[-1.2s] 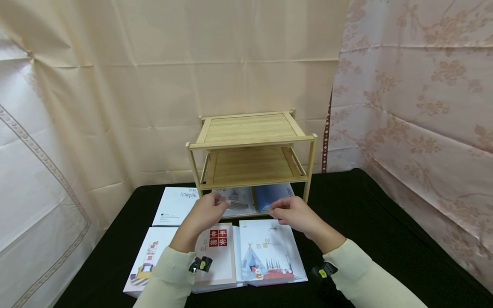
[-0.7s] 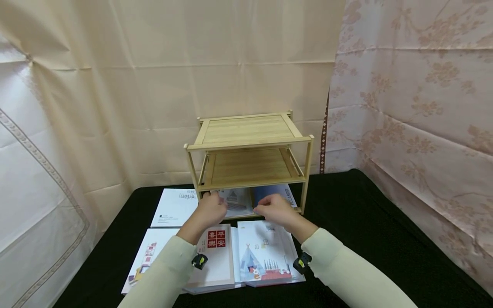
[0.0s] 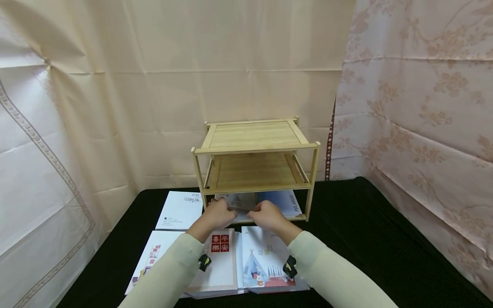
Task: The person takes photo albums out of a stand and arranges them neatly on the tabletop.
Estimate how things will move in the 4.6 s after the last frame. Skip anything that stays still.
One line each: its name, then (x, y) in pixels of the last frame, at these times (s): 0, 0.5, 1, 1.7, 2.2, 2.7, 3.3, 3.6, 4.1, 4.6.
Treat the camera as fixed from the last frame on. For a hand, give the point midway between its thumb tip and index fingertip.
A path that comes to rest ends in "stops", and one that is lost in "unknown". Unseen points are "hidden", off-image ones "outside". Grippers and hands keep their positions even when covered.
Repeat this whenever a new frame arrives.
white photo album with tower illustration: (236, 202) (236, 202) (236, 202) (237, 201) (238, 201) (240, 201) (246, 200) (252, 201) (259, 206) (269, 212)
left hand: (233, 206) (235, 204) (234, 204) (235, 205) (235, 205) (229, 203) (235, 200) (240, 203) (244, 212) (252, 220)
right hand: (251, 213) (251, 214) (250, 212) (252, 208) (251, 207) (250, 207) (259, 210) (266, 213) (274, 218) (283, 226)

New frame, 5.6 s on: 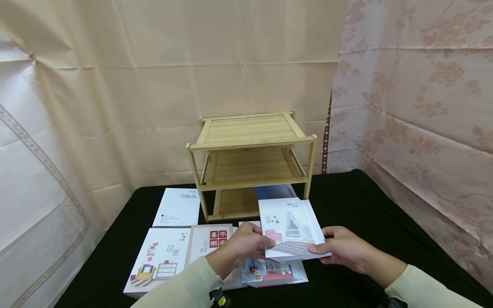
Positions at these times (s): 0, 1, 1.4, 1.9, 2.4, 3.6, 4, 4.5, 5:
white photo album with tower illustration: (290, 227) (319, 239) (323, 242) (324, 245) (323, 246) (323, 245) (326, 245) (325, 251) (325, 251)
left hand: (271, 240) (298, 255) (304, 258) (306, 262) (304, 263) (305, 262) (305, 257) (289, 230) (275, 210)
right hand: (312, 242) (342, 253) (348, 255) (348, 259) (348, 264) (349, 264) (345, 257) (320, 232) (299, 212)

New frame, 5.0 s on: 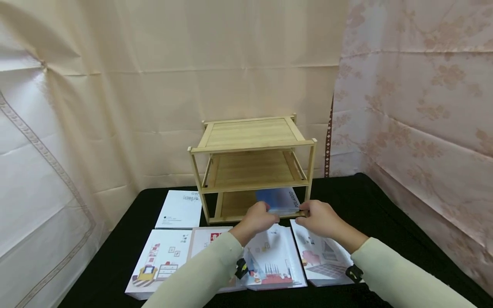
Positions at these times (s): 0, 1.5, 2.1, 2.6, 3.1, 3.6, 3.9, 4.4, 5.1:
blue gradient photo album: (277, 200) (273, 201) (274, 201) (274, 202) (275, 202) (280, 207) (284, 212) (296, 227) (321, 232)
left hand: (275, 213) (263, 202) (261, 203) (262, 201) (261, 204) (265, 214) (269, 222) (280, 237) (306, 243)
right hand: (299, 215) (287, 209) (285, 211) (287, 209) (290, 205) (296, 212) (301, 217) (315, 231) (343, 237)

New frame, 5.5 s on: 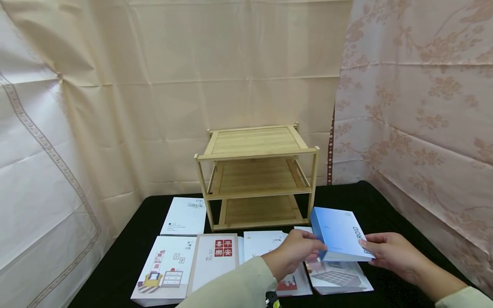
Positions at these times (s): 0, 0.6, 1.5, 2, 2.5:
blue gradient photo album: (340, 233) (344, 220) (334, 202) (330, 207) (328, 210)
left hand: (324, 244) (329, 231) (326, 224) (326, 223) (324, 221)
right hand: (360, 239) (366, 226) (352, 208) (349, 212) (348, 218)

